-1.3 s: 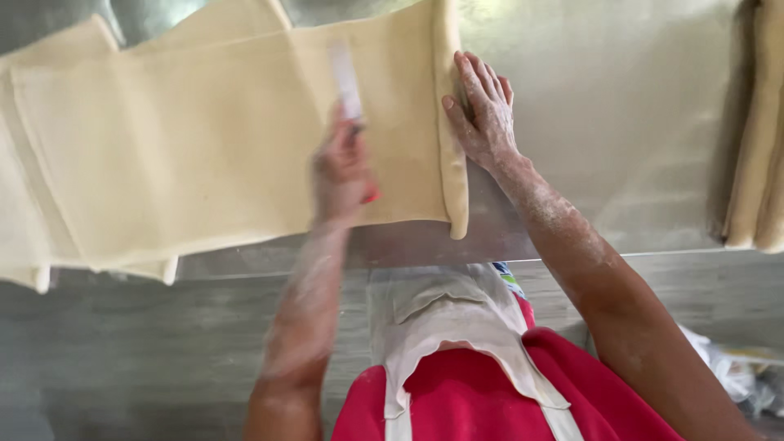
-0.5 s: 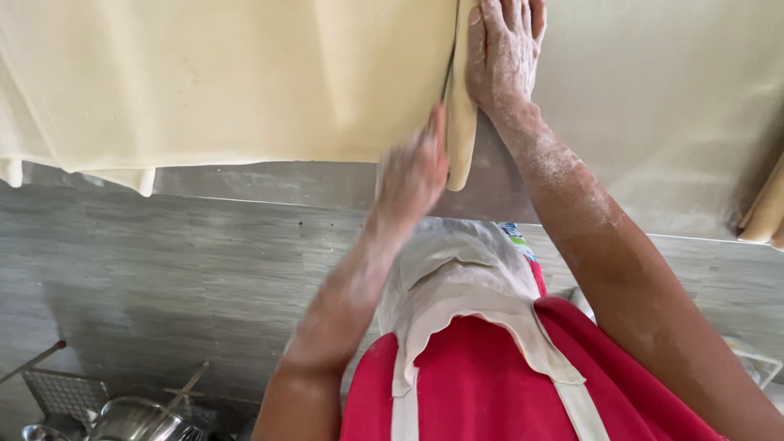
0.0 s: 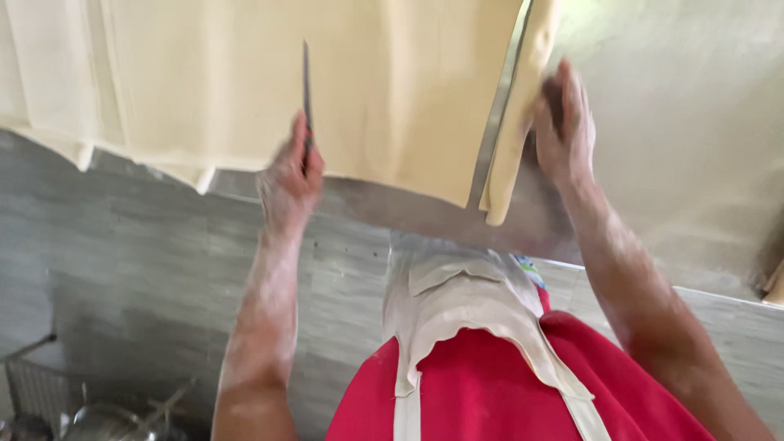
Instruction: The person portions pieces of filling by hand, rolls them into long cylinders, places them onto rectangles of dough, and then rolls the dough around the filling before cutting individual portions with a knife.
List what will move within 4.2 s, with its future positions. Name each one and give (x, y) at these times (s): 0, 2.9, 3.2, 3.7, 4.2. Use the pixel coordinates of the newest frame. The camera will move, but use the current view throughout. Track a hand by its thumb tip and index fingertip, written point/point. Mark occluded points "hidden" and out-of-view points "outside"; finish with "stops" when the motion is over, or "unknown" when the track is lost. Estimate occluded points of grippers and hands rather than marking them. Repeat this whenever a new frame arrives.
knife with black and red handle: (307, 113) (341, 34) stops
piece of brown filling: hidden (627, 146) (599, 152) (544, 165) hidden
left hand: (324, 153)/(306, 118) (654, 155)/(642, 133) (621, 166)/(636, 143) (542, 201)/(591, 178) unknown
right hand: (546, 103)/(563, 72) (603, 376)/(622, 375) (586, 378)/(605, 378) (549, 318)/(570, 312) (528, 272)/(551, 264)

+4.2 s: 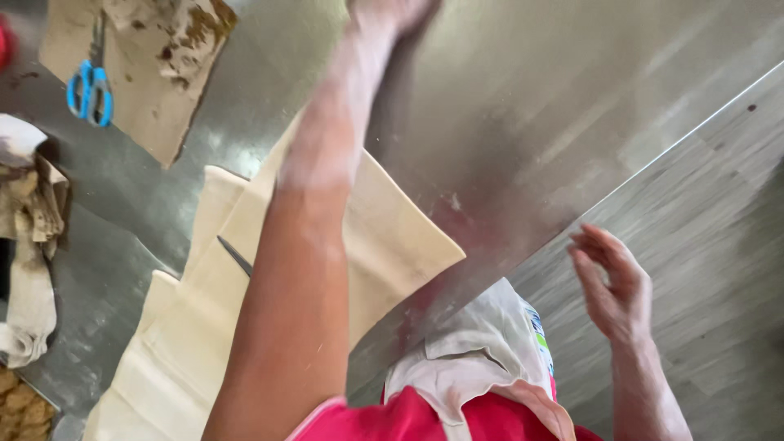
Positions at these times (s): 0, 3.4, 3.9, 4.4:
long pale dough sheet: (233, 288) (286, 300) (305, 283) (280, 341)
filled dough roll: hidden (360, 211) (392, 184) (331, 224)
right hand: (574, 255)/(583, 226) (404, 234)/(411, 217) (432, 225)/(438, 195) (386, 262)/(386, 219)

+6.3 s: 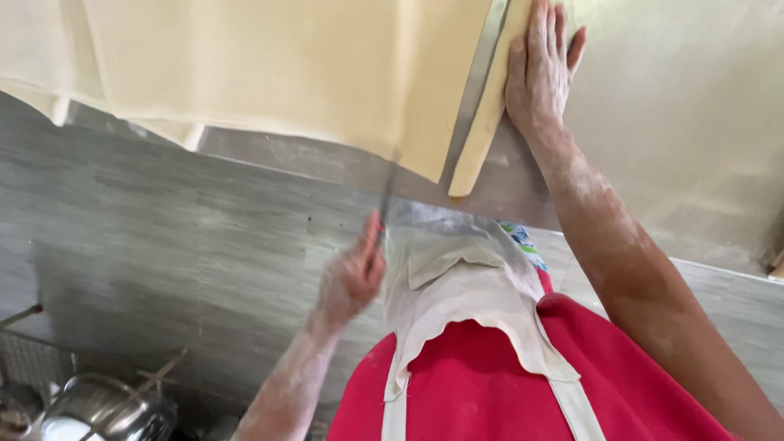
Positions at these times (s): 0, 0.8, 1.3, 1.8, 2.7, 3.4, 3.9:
knife with black and red handle: (385, 214) outside stops
filled dough roll: (492, 92) (531, 70) outside outside hidden hidden hidden
piece of brown filling: hidden hidden outside outside (584, 108) (561, 121) hidden
left hand: (378, 247)/(371, 207) (571, 0)/outside outside outside (651, 124)/(698, 74) (559, 161)/(604, 124) unknown
right hand: (518, 47)/(540, 8) (523, 182)/(518, 145) (770, 262)/(775, 256) (770, 277)/outside (587, 293)/(616, 299) (548, 320)/(578, 325) (517, 205)/(554, 191)

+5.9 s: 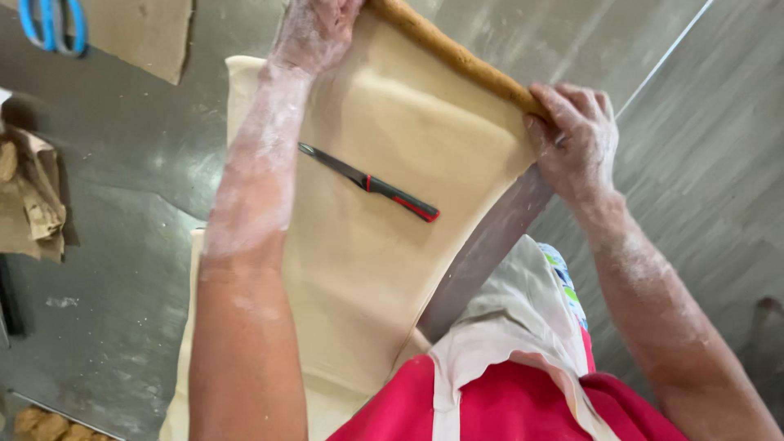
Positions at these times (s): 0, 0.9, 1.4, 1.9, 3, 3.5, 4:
long pale dough sheet: (368, 214) (368, 214) (363, 217) (357, 214) (399, 140) (413, 101) (410, 128)
filled dough roll: hidden hidden hidden (436, 64) outside outside outside
piece of brown filling: (456, 55) (442, 54) (439, 47) (445, 82) hidden hidden hidden
left hand: (361, 3)/(360, 3) (503, 146)/(534, 102) unknown
right hand: (533, 119)/(537, 80) (551, 141)/(568, 111) (469, 59)/(498, 12) (477, 79)/(491, 40) outside outside outside

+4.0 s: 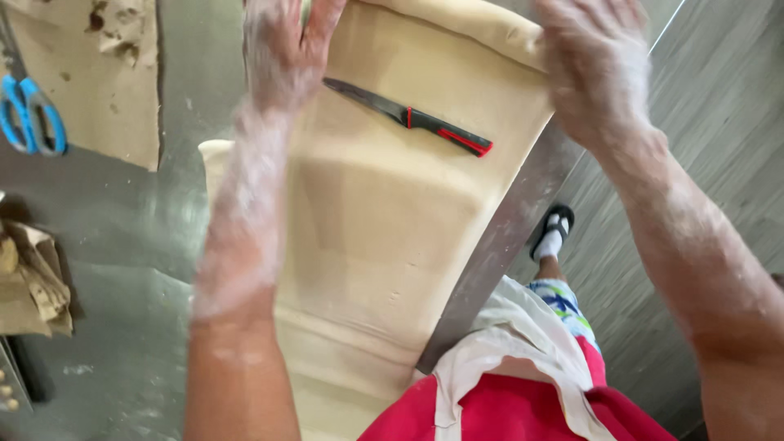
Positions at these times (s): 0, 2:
knife with black and red handle: (408, 116) (646, 129)
filled dough roll: (447, 15) (490, 34)
left hand: (337, 13)/(317, 1) (723, 156)/(652, 145)

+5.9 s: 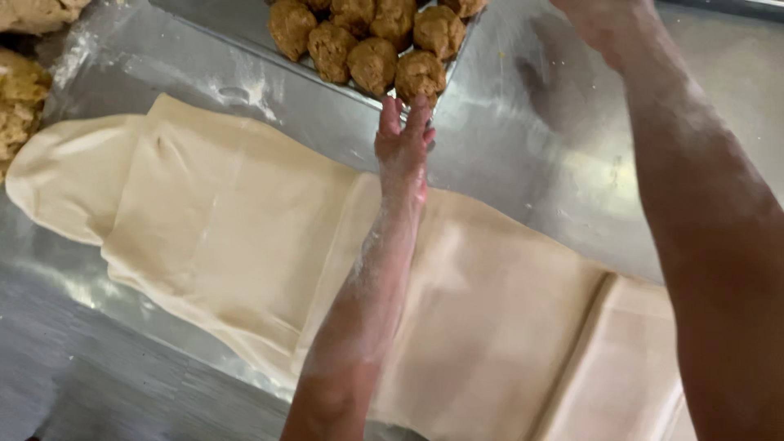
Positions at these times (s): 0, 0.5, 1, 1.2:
row of brown filling balls: (437, 34) (447, 31) (469, 41) (564, 98)
left hand: (419, 101)/(392, 100) (451, 80)/(408, 69) (453, 76)/(415, 64) (538, 139)/(499, 104)

